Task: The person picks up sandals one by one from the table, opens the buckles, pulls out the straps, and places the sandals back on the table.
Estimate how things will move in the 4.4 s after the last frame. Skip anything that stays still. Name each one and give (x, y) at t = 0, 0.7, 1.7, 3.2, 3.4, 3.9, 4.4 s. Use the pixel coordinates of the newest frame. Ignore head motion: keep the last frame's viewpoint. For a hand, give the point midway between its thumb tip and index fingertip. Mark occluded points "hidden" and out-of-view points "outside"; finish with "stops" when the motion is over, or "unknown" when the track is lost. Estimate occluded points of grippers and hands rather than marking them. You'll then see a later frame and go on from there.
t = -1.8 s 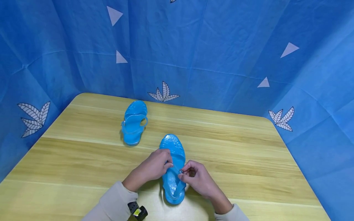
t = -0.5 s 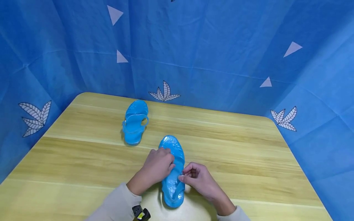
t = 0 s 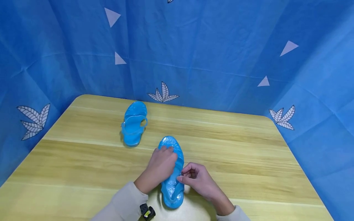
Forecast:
blue plastic sandal: (173, 172) (171, 173) (172, 166) (171, 123) stops
left hand: (176, 161) (163, 164) (170, 179) (168, 127) (168, 125) (165, 122) (165, 124)
right hand: (180, 175) (179, 176) (180, 173) (176, 127) stops

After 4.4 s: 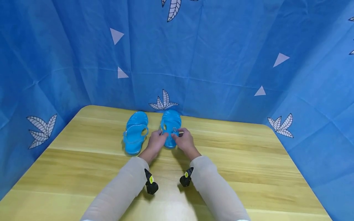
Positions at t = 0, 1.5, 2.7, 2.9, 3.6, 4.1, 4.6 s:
blue plastic sandal: (136, 133) (135, 133) (136, 133) (136, 134) (136, 147) (135, 162) (139, 177)
left hand: (166, 131) (129, 124) (129, 132) (129, 134) (128, 146) (126, 163) (130, 179)
right hand: (176, 132) (150, 127) (146, 127) (146, 128) (143, 139) (144, 154) (149, 171)

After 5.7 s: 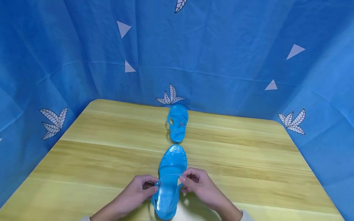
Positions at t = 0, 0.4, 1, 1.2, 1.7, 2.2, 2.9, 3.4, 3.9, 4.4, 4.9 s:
blue plastic sandal: (170, 182) (179, 179) (187, 172) stops
left hand: (162, 183) (172, 180) (180, 173) (181, 172) (182, 172) (183, 174) (184, 176) (177, 169) (177, 180) (178, 180) (180, 179)
right hand: (181, 178) (191, 175) (199, 166) (200, 165) (201, 164) (198, 159) (182, 170) (181, 172) (181, 174) (183, 175) (184, 173)

